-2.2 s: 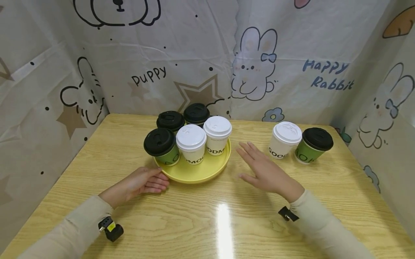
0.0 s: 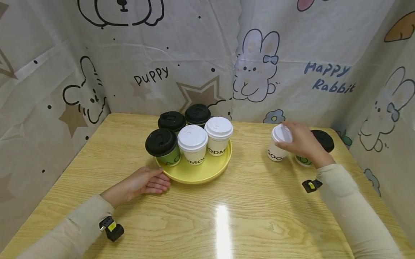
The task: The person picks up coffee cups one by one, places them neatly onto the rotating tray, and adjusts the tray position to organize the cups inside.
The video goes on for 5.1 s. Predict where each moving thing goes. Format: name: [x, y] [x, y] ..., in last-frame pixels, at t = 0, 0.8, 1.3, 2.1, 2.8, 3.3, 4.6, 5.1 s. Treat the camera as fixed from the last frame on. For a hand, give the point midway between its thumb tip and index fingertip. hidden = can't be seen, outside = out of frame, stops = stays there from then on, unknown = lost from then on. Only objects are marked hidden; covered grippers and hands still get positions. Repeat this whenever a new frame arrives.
white coffee cup with white lid: [280, 142] [263, 147] [234, 153] [200, 159] [187, 160] [181, 161] stops
right hand: [273, 134] [257, 137] [228, 143] [194, 154] [180, 156] [174, 159] stops

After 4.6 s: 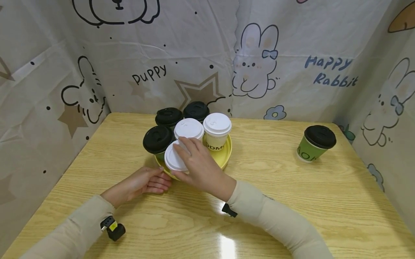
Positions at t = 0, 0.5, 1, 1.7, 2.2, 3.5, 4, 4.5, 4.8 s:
white coffee cup with white lid: [180, 159] [179, 159] [180, 159] [182, 159] [182, 159] [170, 154] [170, 154] [167, 152] [164, 149]
left hand: [165, 172] [165, 172] [165, 173] [165, 172] [165, 172] [161, 174] [174, 180] [170, 178] [165, 175]
right hand: [170, 158] [170, 159] [171, 158] [223, 155] [225, 162] [223, 167] [226, 159] [224, 167] [222, 172]

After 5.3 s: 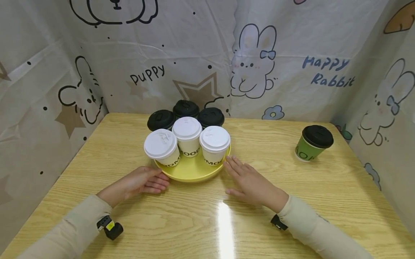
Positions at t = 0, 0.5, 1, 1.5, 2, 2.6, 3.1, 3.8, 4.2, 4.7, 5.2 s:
green coffee cup with black lid: [313, 143] [313, 143] [313, 143] [313, 143] [312, 143] [312, 143] [309, 141] [280, 134] [249, 148] [209, 152] [190, 153]

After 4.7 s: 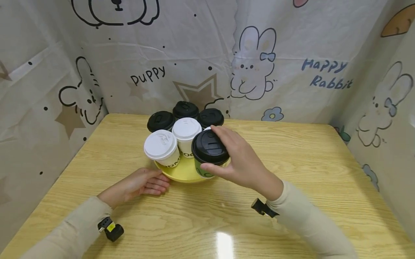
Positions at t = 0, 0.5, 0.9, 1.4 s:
green coffee cup with black lid: [209, 153] [191, 154] [188, 155] [188, 156]
right hand: [202, 145] [184, 149] [181, 152] [180, 155]

